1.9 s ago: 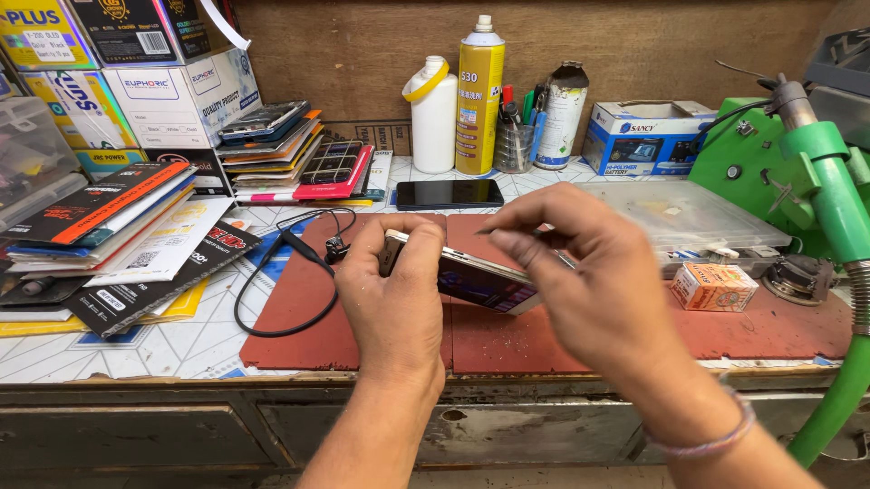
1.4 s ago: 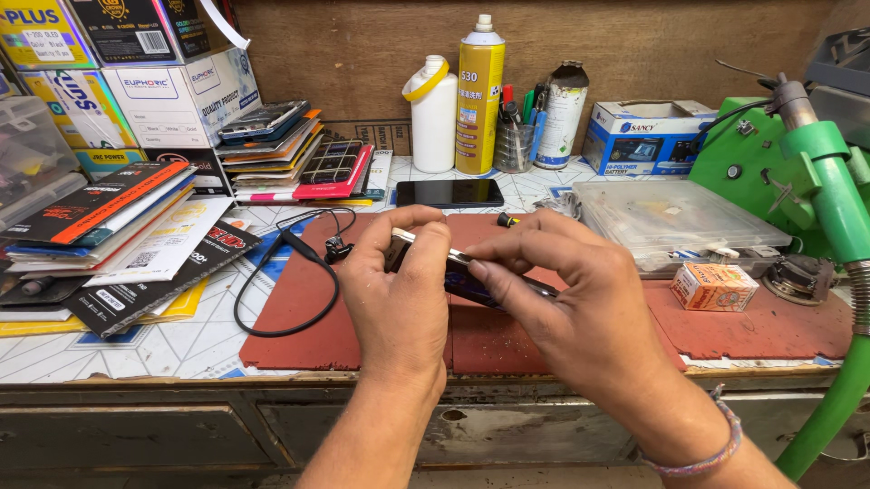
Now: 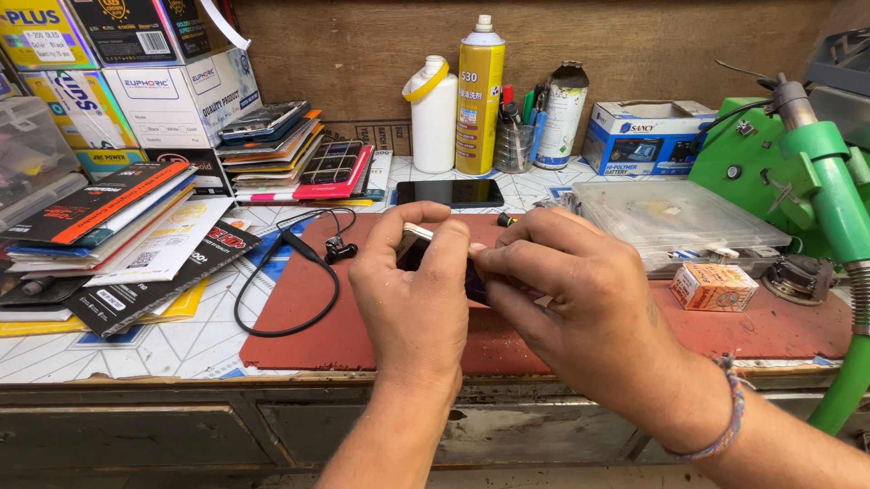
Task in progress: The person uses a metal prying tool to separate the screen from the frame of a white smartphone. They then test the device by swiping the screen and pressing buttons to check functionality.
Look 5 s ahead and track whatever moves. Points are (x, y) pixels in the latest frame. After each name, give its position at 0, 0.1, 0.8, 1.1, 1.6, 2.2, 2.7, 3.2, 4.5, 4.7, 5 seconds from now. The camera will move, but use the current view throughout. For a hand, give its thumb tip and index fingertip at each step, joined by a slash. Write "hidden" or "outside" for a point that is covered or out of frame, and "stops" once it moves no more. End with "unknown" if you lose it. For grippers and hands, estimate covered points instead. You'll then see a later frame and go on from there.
small thin metal prying blade: hidden hidden (478, 253) (473, 253) (470, 255) (483, 255) (494, 247) (499, 243) (463, 242) (465, 244) (471, 244)
left hand: (457, 225)/(455, 217) (459, 225)/(456, 216) (446, 229)/(441, 203) (445, 230)/(442, 206) (447, 230)/(447, 217) (449, 236)/(449, 216) (452, 252)/(430, 198) (449, 248)/(425, 193) (444, 236)/(426, 195) stops
right hand: (490, 285)/(485, 258) (489, 285)/(487, 260) (498, 270)/(492, 246) (495, 272)/(489, 247) (491, 274)/(488, 253) (502, 267)/(495, 254) (509, 260)/(507, 250) (509, 253)/(507, 249) (481, 255)/(481, 237) (483, 251)/(479, 239) (489, 247)/(476, 240)

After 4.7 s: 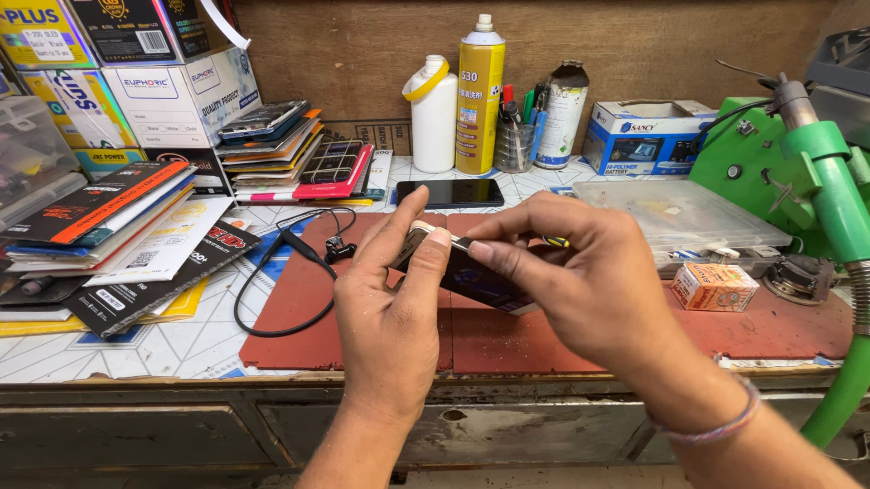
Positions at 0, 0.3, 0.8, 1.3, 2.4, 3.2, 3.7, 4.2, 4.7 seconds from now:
small thin metal prying blade: (464, 243) (469, 243) (473, 243) (478, 230) (454, 250) (444, 254) (453, 252) (457, 253) (463, 251)
left hand: (439, 234)/(424, 192) (439, 237)/(429, 194) (441, 235)/(425, 192) (442, 233)/(424, 194) (421, 238)/(431, 220) (423, 246)/(417, 222) (434, 250)/(427, 221) (441, 250)/(433, 221) (443, 252)/(435, 220)
right hand: (481, 251)/(477, 238) (487, 246)/(474, 239) (490, 247)/(483, 242) (489, 239)/(491, 226) (472, 261)/(472, 249) (460, 264)/(454, 253) (469, 255)/(463, 245) (474, 253)/(462, 248) (481, 252)/(474, 246)

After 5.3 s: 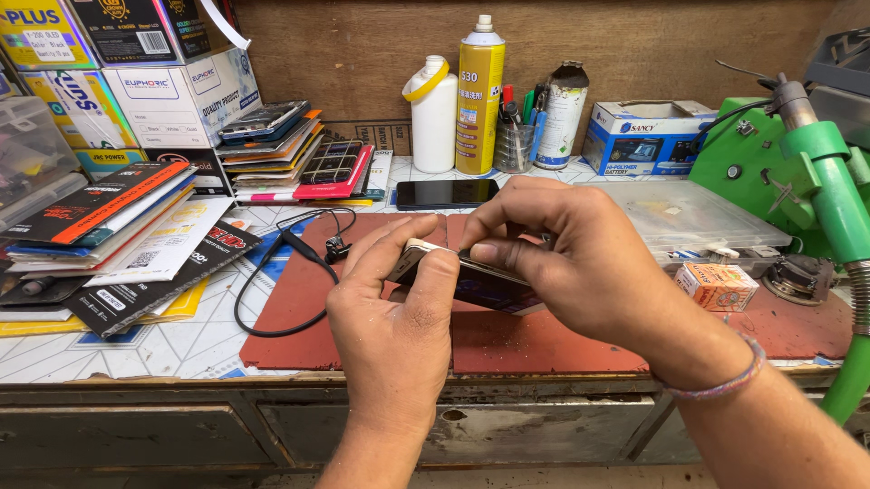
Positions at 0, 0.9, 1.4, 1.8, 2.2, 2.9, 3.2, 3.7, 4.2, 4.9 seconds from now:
right hand: (479, 256)/(476, 244) (482, 253)/(471, 238) (485, 256)/(482, 245) (493, 246)/(485, 233) (491, 250)/(475, 236) (483, 249)/(480, 245) (489, 248)/(486, 247) (495, 254)/(488, 248) (495, 261)/(487, 254) (495, 263)/(487, 254)

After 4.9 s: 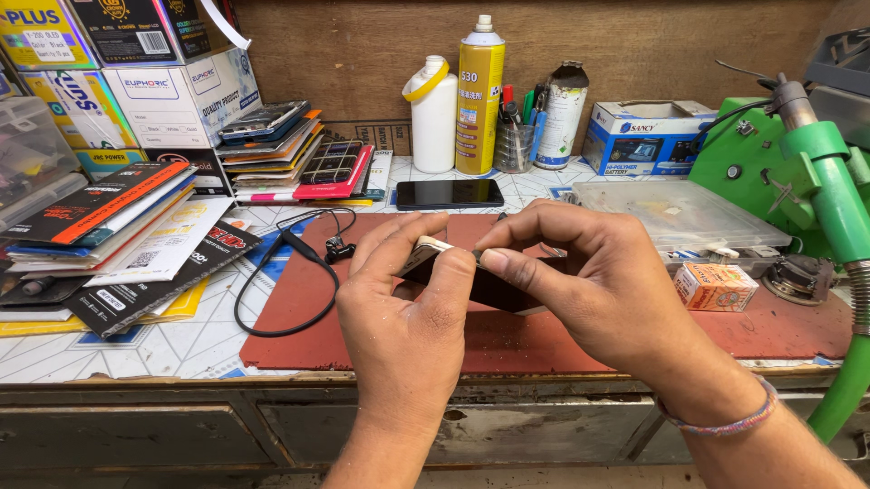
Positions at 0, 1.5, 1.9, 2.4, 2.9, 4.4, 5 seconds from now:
right hand: (496, 262)/(488, 252) (495, 259)/(492, 249) (531, 264)/(491, 245) (501, 253)/(498, 241) (516, 256)/(492, 244) (507, 252)/(498, 243) (507, 253)/(499, 244)

